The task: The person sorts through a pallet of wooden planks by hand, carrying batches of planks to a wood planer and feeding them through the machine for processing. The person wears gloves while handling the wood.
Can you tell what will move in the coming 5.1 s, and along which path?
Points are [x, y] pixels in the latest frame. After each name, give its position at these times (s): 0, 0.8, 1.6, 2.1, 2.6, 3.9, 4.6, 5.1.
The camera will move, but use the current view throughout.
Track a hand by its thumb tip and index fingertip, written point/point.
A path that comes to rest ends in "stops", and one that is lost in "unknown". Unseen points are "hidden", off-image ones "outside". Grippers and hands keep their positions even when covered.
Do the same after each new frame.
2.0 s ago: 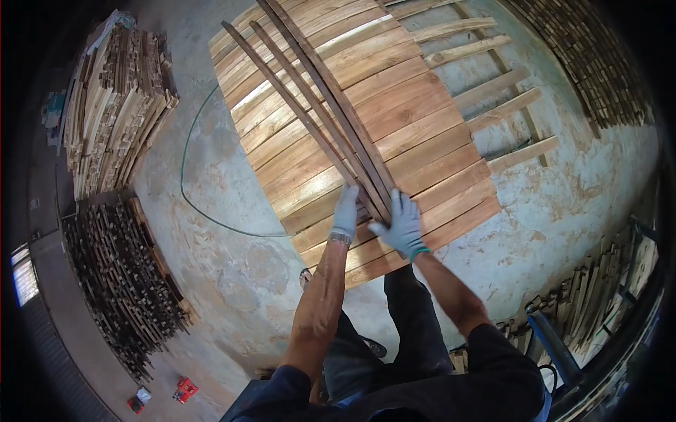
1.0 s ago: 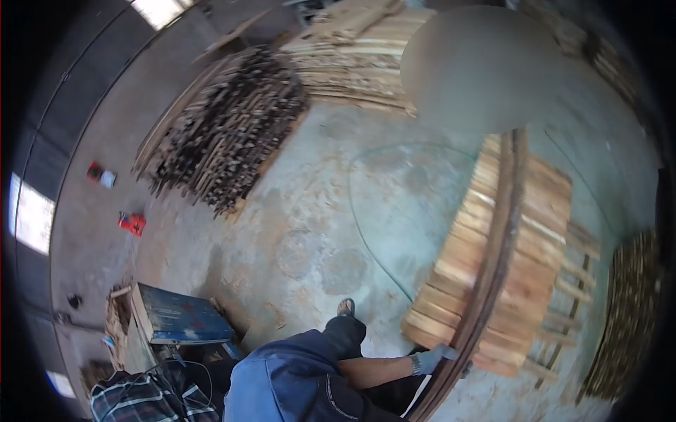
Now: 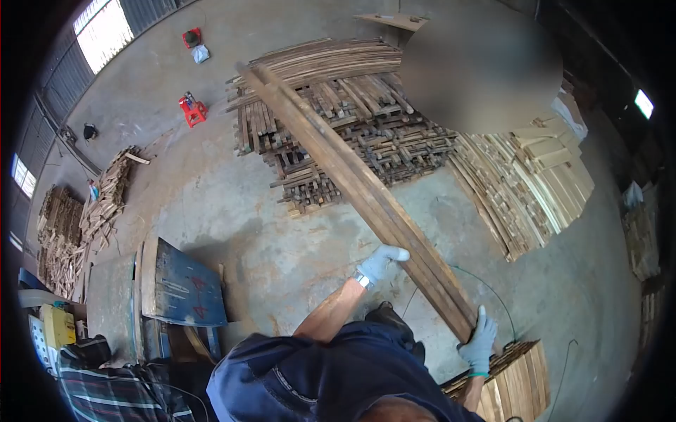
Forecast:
bundle of dark thin wooden sticks: [357, 188] [360, 75] [370, 70] [367, 82] [374, 81] [356, 79] [323, 86] hidden
left hand: [403, 255]/[411, 244] [375, 86]/[370, 77] [381, 72]/[380, 78] [336, 79]/[333, 70] [340, 78]/[339, 74] [355, 86]/[355, 77] [367, 139]/[351, 133] [411, 260]/[401, 273]
right hand: [462, 345]/[483, 309] [455, 96]/[443, 74] [426, 82]/[420, 67] [396, 67]/[393, 62] [404, 70]/[401, 65] [398, 71]/[394, 60] [373, 78]/[368, 67] [385, 208]/[370, 214]

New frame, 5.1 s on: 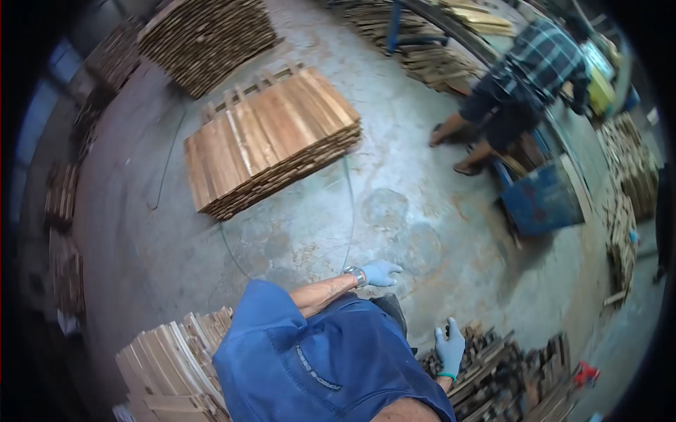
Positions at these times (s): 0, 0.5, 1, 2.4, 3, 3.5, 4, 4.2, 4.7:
left hand: [395, 284]/[400, 270] [294, 259]/[294, 266] [263, 182]/[263, 190] [285, 139]/[283, 141] [251, 129]/[251, 139] [260, 126]/[254, 139] [267, 114]/[265, 120] [257, 124]/[260, 129] [267, 118]/[267, 129]
right hand: [438, 331]/[451, 320] [420, 196]/[424, 184] [349, 115]/[350, 108] [313, 110]/[322, 113] [323, 98]/[329, 98] [321, 101]/[326, 103] [289, 109]/[296, 105] [308, 99]/[315, 103] [307, 98]/[309, 105]

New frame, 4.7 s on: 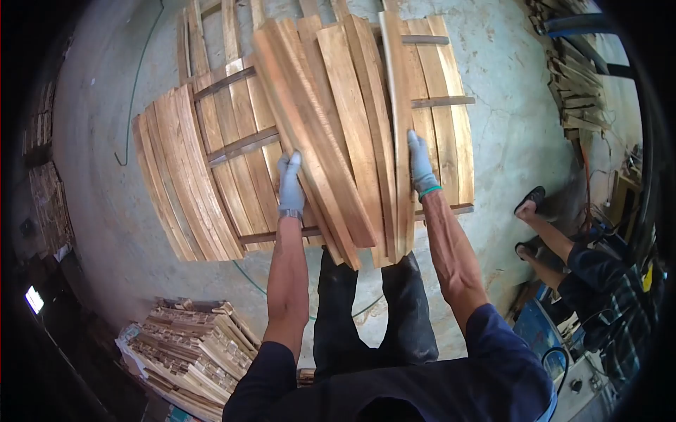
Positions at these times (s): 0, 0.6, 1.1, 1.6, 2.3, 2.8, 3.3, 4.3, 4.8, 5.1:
large bundle of light wooden planks: [346, 137] [349, 143] [351, 156] [361, 169] [560, 229] [643, 184] hidden hidden hidden hidden
left hand: [295, 155]/[293, 155] [317, 159]/[321, 155] [304, 170]/[320, 166] [309, 221]/[324, 211] [485, 300]/[490, 249] [653, 235]/[637, 203] unknown
right hand: [411, 130]/[404, 134] [405, 145]/[385, 147] [409, 161]/[391, 166] [441, 214]/[413, 206] [585, 291]/[564, 275] [656, 239]/[645, 225] unknown

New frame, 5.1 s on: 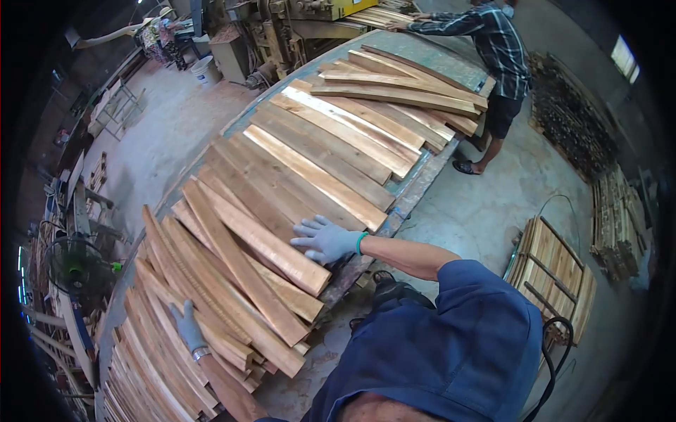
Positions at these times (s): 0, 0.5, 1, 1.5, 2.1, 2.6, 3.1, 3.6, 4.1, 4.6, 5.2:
large bundle of light wooden planks: [227, 280] [233, 218] [233, 218] [233, 218] [233, 218] [233, 218] [233, 218] hidden hidden hidden hidden
pair of wooden planks: [401, 90] [405, 91] [425, 67] [437, 61] [429, 65] [429, 65] [429, 65] hidden hidden hidden hidden
single tan wooden plank: hidden hidden [392, 82] [392, 82] [409, 72] [428, 75] [442, 72] hidden hidden hidden hidden
left hand: [187, 301]/[171, 301] [273, 229]/[233, 225] [401, 123]/[382, 109] [399, 129]/[381, 119] [398, 125]/[383, 116] [401, 126]/[384, 116] [399, 130]/[381, 118] [479, 175]/[471, 163] [471, 256]/[464, 256] [465, 229]/[461, 228] [559, 164]/[556, 165]
right hand: [307, 257]/[294, 241] [381, 100]/[374, 82] [400, 58]/[401, 46] [408, 41]/[414, 33] [406, 76]/[405, 64] [416, 70]/[419, 68] [473, 150]/[479, 142] [433, 382]/[429, 387] [504, 331]/[501, 333] [518, 283]/[513, 287] [544, 229]/[540, 233]

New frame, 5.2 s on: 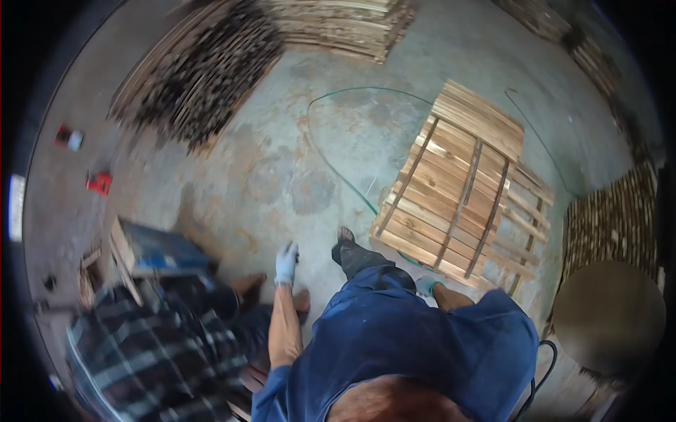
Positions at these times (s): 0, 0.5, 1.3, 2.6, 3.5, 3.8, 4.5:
small bundle of light wooden planks: [481, 118] [481, 118] [481, 118] [484, 119] [485, 96] [473, 83] [398, 45]
left hand: [296, 246]/[294, 241] [250, 202]/[252, 201] [404, 49]/[405, 52] [481, 104]/[478, 101] [484, 86]/[481, 91] [471, 71]/[469, 80] [406, 48]/[399, 58]
right hand: [408, 280]/[410, 282] [413, 143]/[416, 147] [401, 128]/[398, 136] [471, 120]/[467, 131] [475, 88]/[473, 95] [455, 71]/[455, 77] [386, 27]/[388, 40]

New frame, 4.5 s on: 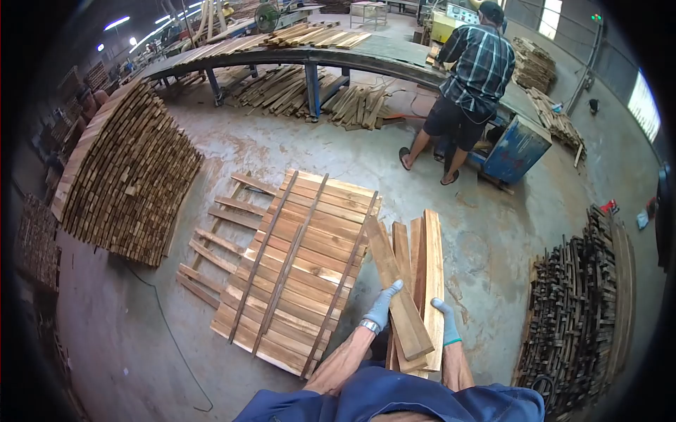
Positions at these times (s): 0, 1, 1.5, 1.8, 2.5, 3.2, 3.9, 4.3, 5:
small bundle of light wooden planks: [410, 290] [416, 100] [391, 56] [387, 45] [386, 42] [384, 47] [385, 47] [384, 41] [386, 39]
left hand: [400, 283]/[402, 286] [413, 92]/[410, 98] [390, 46]/[386, 50] [384, 36]/[382, 40] [382, 35]/[378, 39] [377, 46]/[373, 42] [381, 46]/[377, 43] [379, 45]/[377, 43] [366, 41]/[365, 40]
right hand: [436, 302]/[424, 300] [438, 96]/[428, 102] [407, 57]/[397, 60] [399, 42]/[392, 45] [390, 38]/[395, 45] [401, 52]/[407, 51] [407, 54]/[414, 53] [386, 48]/[392, 46] [381, 69]/[389, 66]

